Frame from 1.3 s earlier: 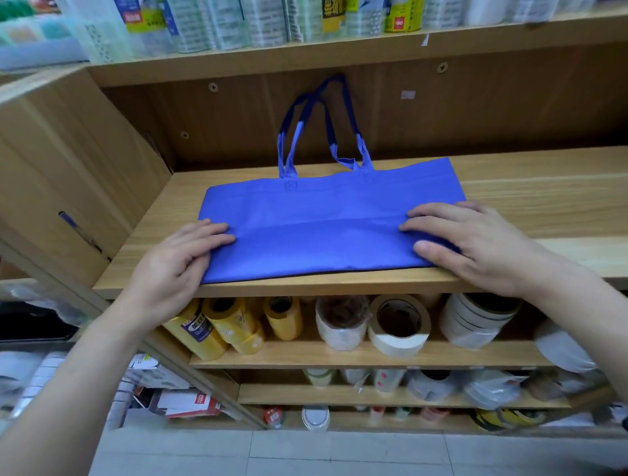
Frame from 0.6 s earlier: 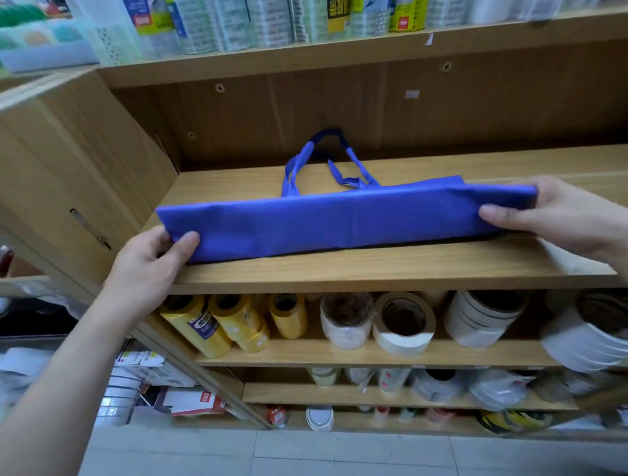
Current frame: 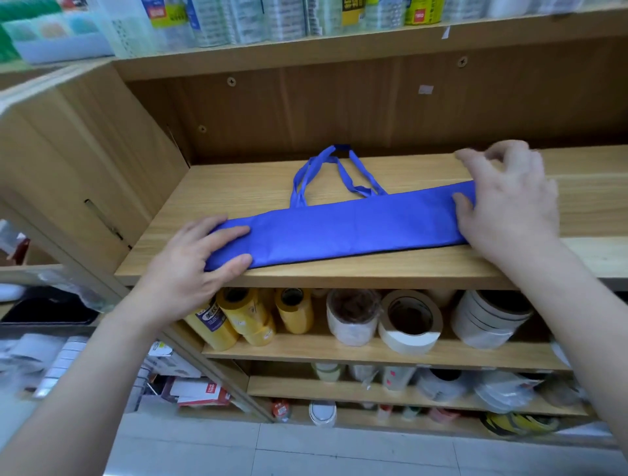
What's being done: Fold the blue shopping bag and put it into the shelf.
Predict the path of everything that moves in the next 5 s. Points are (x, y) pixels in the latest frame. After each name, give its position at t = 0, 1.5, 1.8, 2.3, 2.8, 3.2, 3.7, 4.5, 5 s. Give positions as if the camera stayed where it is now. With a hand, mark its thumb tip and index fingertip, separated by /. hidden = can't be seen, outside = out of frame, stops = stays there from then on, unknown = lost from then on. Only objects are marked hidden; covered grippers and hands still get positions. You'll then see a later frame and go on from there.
dark indigo-blue shopping bag: (343, 229) (363, 233) (364, 237) (369, 212) (380, 220) (390, 236) (428, 238) (465, 257) (438, 271)
left hand: (253, 257)/(249, 229) (347, 236)/(350, 175) (325, 287)/(363, 245) (374, 211)/(346, 201) (383, 231)/(358, 190) (370, 273)/(374, 225) (276, 230)/(276, 198) (295, 225)/(303, 230) (354, 137)/(389, 123)
right hand: (456, 198)/(463, 161) (374, 210)/(407, 156) (376, 216)/(372, 164) (400, 141)/(372, 172) (370, 168)/(361, 171) (365, 225)/(405, 212) (400, 235)/(435, 211) (421, 228)/(435, 235) (393, 244)/(354, 205)

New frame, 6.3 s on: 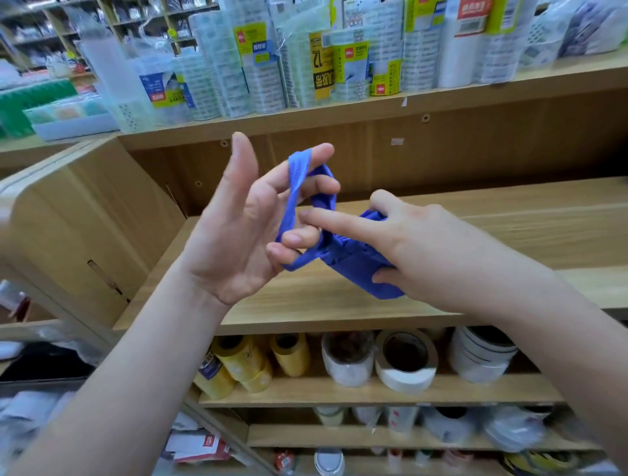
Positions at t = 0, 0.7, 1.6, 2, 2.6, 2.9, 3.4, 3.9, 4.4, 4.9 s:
dark indigo-blue shopping bag: (363, 257) (363, 254) (397, 279) (399, 275) (383, 263) (388, 269) (389, 272) (411, 255) (415, 251) (412, 228)
left hand: (231, 132)/(337, 157) (310, 237)/(307, 231) (275, 208)/(308, 205) (279, 206)/(322, 194) (331, 223)/(346, 234) (349, 238)/(347, 241) (359, 282)/(376, 261) (398, 288)/(379, 247) (388, 267)/(381, 253) (382, 251)/(369, 240)
right hand: (373, 269)/(305, 209) (354, 264)/(351, 220) (395, 257)/(374, 226) (403, 272)/(378, 205) (400, 280)/(385, 244) (383, 274)/(404, 242) (388, 264)/(394, 215) (419, 239)/(417, 205) (416, 237)/(436, 206) (397, 227)/(409, 202)

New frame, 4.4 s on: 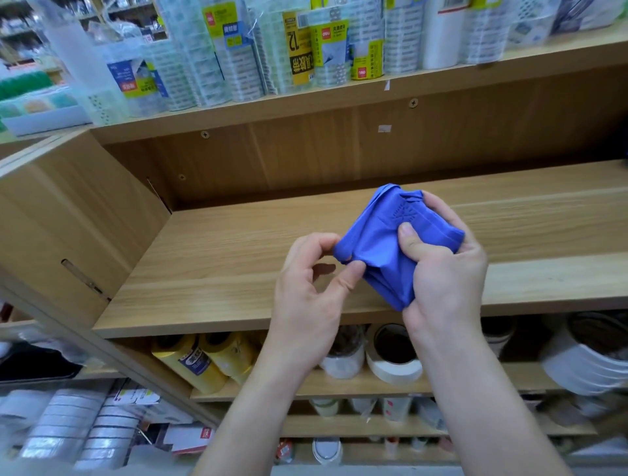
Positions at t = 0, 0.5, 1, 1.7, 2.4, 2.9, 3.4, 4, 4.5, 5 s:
dark indigo-blue shopping bag: (395, 243) (391, 220) (404, 207) (361, 260) (352, 238) (388, 224) (375, 264) (405, 275) (445, 248) (490, 251)
left hand: (366, 261)/(358, 246) (361, 244)/(347, 233) (348, 256)/(357, 239) (347, 239)/(350, 240) (346, 229)/(340, 229) (356, 254)/(377, 243) (389, 233)/(388, 231) (432, 247)/(420, 227) (488, 208)/(475, 178) (538, 218)/(527, 196)
right hand: (398, 228)/(419, 196) (376, 219)/(391, 191) (385, 207)/(431, 181) (381, 271)/(347, 238) (371, 228)/(361, 204) (431, 199)/(416, 208) (408, 225)/(404, 238) (464, 211)/(433, 243) (530, 225)/(481, 185) (555, 202)/(541, 184)

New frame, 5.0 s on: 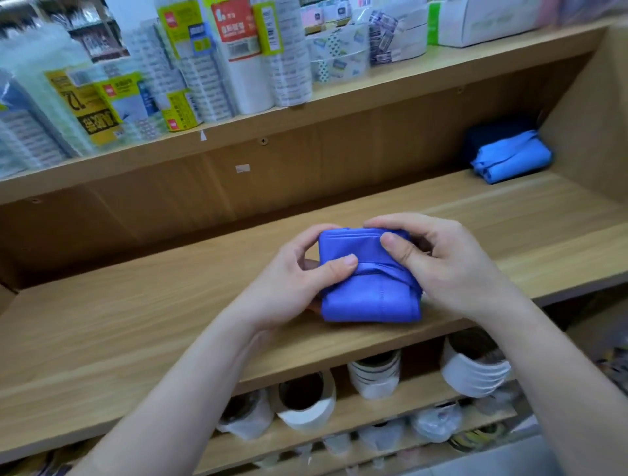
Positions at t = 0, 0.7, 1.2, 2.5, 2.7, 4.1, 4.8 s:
dark indigo-blue shopping bag: (369, 276) (365, 194) (384, 189) (390, 188) stops
left hand: (359, 260)/(353, 235) (359, 197)/(336, 196) (380, 189)/(352, 189) (562, 453)/(594, 462) outside outside outside
right hand: (378, 238)/(362, 222) (421, 215)/(411, 191) (420, 207)/(413, 181) outside outside outside outside

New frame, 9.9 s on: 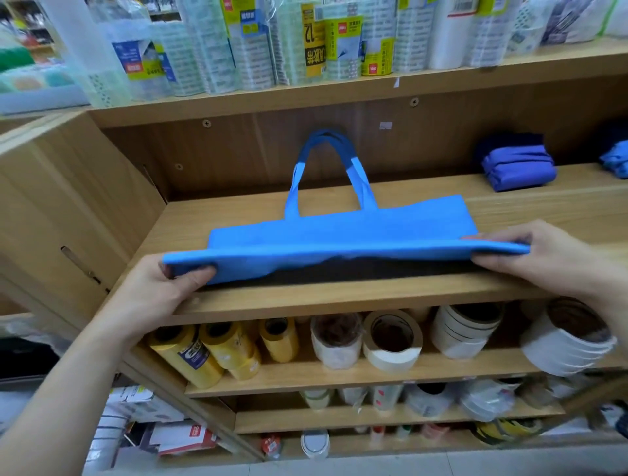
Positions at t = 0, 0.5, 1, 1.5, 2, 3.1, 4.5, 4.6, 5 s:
light blue shopping bag: (343, 238) (342, 252) (320, 257) (310, 238) (312, 259) (326, 257) (393, 247) (400, 242) (385, 246)
left hand: (208, 268)/(217, 262) (229, 264)/(238, 245) (209, 316)/(230, 286) (299, 270)/(272, 217) (295, 320)/(315, 267) (316, 259)/(303, 241) (302, 314)/(292, 274) (297, 312)/(279, 300) (240, 210)/(295, 185)
right hand: (469, 259)/(459, 248) (450, 228)/(476, 191) (327, 301)/(324, 261) (327, 261)/(341, 215) (324, 270)/(337, 214) (328, 207)/(315, 216) (370, 242)/(363, 230) (377, 235)/(375, 225) (368, 240)/(353, 182)

